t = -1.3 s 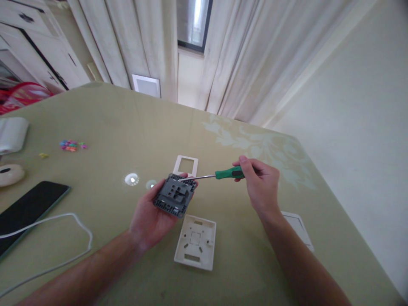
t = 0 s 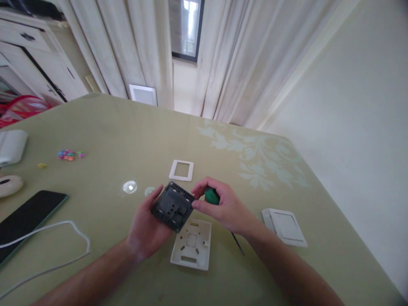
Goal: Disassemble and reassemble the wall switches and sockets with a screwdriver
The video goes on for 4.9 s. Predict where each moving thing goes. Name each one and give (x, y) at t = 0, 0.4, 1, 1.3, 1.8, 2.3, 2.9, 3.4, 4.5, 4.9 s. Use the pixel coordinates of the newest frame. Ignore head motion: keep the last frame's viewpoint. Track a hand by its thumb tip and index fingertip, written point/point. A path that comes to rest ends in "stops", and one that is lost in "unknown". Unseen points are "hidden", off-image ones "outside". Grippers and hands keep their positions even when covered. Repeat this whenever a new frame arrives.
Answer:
green-handled screwdriver: (215, 202) (208, 203) (209, 202) (219, 207) (240, 225) (278, 188) (222, 206) (231, 250) (237, 206) (294, 220)
dark gray socket module with white face: (173, 207) (178, 216) (179, 221) (185, 233) (200, 259) (241, 194) (191, 191) (162, 187) (165, 190) (162, 191)
open white mounting box: (192, 244) (192, 244) (192, 244) (192, 244) (192, 244) (192, 244) (192, 244) (192, 233) (184, 189) (181, 193)
left hand: (169, 189)/(179, 186) (176, 199)/(183, 188) unknown
right hand: (191, 204)/(193, 198) (186, 199)/(188, 194) (188, 200)/(191, 203) (194, 211)/(197, 211) (208, 237)/(212, 232) (250, 177)/(249, 181) (204, 200)/(203, 196) (173, 284)/(180, 252) (229, 205)/(226, 186) (278, 217)/(283, 211)

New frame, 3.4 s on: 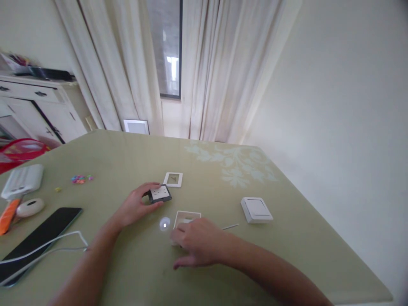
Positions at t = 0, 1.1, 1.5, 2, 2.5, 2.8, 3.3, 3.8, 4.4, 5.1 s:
green-handled screwdriver: (217, 229) (215, 192) (264, 204) (224, 215) (220, 230) (218, 230) (217, 240) (221, 258) (223, 257) (218, 202)
dark gray socket module with white face: (159, 194) (162, 197) (160, 197) (150, 193) (150, 193) (150, 193) (134, 205) (137, 209) (142, 214) (134, 220)
open white mounting box: (186, 224) (178, 193) (175, 195) (175, 197) (172, 192) (172, 190) (163, 209) (161, 220) stops
white square cover frame: (173, 179) (173, 179) (173, 179) (173, 179) (173, 175) (173, 174) (168, 185) (162, 197) stops
white square cover frame: (258, 208) (258, 208) (257, 209) (206, 236) (203, 232) (202, 232) (200, 238) (201, 259) (201, 259) (205, 205)
wall switch body in white box: (256, 212) (256, 212) (255, 212) (205, 238) (202, 234) (200, 234) (199, 240) (199, 260) (199, 261) (198, 256)
white switch rocker: (261, 207) (261, 207) (260, 207) (210, 233) (207, 229) (206, 229) (204, 235) (205, 252) stops
white switch rocker: (253, 207) (253, 207) (252, 207) (201, 231) (198, 227) (197, 227) (195, 234) (195, 253) (194, 257) (194, 257)
left hand: (162, 201)/(161, 188) (167, 200)/(170, 189) (170, 203)/(173, 196) (202, 245)/(206, 217) (184, 180)/(182, 171) (181, 180)/(180, 173) (175, 198)/(177, 188) (162, 201)/(161, 188) (156, 223)/(154, 199) (199, 270)/(199, 234)
right hand: (174, 260)/(178, 239) (209, 191)/(206, 180) (252, 204)/(257, 199) (208, 221)/(214, 214) (207, 261)/(203, 213) (204, 260)/(202, 213) (203, 269)/(201, 219) (205, 292)/(201, 233) (204, 292)/(201, 233) (206, 205)/(208, 196)

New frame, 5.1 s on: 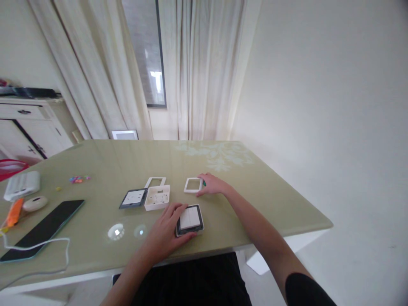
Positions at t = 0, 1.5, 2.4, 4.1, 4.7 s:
green-handled screwdriver: (205, 183) (210, 208) (211, 211) (232, 206) (233, 207)
wall switch body in white box: (189, 219) (187, 222) (184, 223) (178, 226) (178, 226)
white switch rocker: (194, 216) (190, 220) (185, 223) hidden (180, 193)
left hand: (191, 230)/(189, 205) (198, 222)/(197, 209) (191, 226)/(196, 209) unknown
right hand: (195, 186)/(196, 180) (222, 180)/(222, 199) (216, 209)/(217, 210) (231, 208)/(231, 215) (232, 209)/(229, 214)

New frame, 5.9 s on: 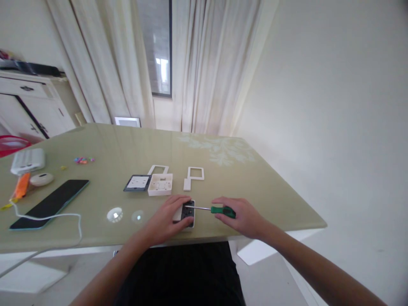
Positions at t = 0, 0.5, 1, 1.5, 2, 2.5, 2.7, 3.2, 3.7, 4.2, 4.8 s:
green-handled screwdriver: (215, 209) (204, 210) (212, 209) (231, 194) (232, 192) (234, 192) (234, 192) (233, 192) (225, 196) (210, 191) (207, 190)
white switch rocker: (178, 212) (178, 212) (180, 210) (195, 192) (206, 178) (200, 184) (201, 188) (196, 185) stops
left hand: (191, 212)/(193, 200) (193, 215)/(195, 199) (191, 212)/(192, 199) (197, 200)/(192, 197) (210, 180)/(206, 176) (200, 186)/(200, 180) (199, 193)/(200, 186) (197, 189)/(197, 184) (192, 218)/(193, 200) (198, 224)/(199, 202) (198, 223)/(198, 201)
right hand: (215, 215)/(211, 206) (207, 214)/(210, 215) (211, 212)/(207, 211) (231, 197)/(225, 199) (233, 194)/(227, 195) (236, 193)/(229, 194) (235, 193)/(229, 194) (234, 194)/(228, 194) (232, 195)/(235, 191) (207, 178)/(212, 167) (197, 191)/(198, 177)

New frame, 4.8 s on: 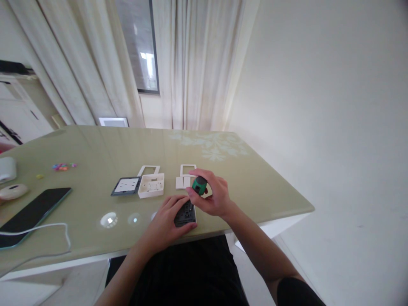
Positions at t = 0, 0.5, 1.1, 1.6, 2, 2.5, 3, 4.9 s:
green-handled screwdriver: (198, 188) (200, 185) (201, 184) (200, 183) (194, 180) (193, 182) (198, 185) (196, 186)
right hand: (188, 190)/(188, 175) (192, 181)/(194, 168) (193, 179)/(195, 166) (191, 184)/(190, 169) (184, 188)/(181, 173) (186, 181)/(181, 167) (189, 181)/(191, 179) (191, 181)/(183, 171)

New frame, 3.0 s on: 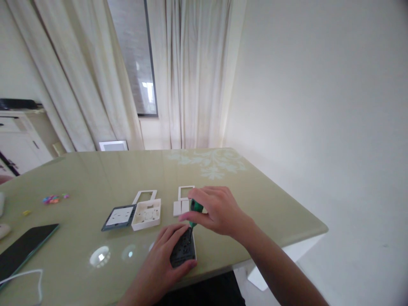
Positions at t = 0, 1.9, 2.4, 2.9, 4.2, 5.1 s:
right hand: (184, 210)/(187, 206) (187, 208)/(179, 197) (190, 213)/(182, 191) (180, 216)/(178, 196) (183, 212)/(177, 193) (183, 211)/(183, 192)

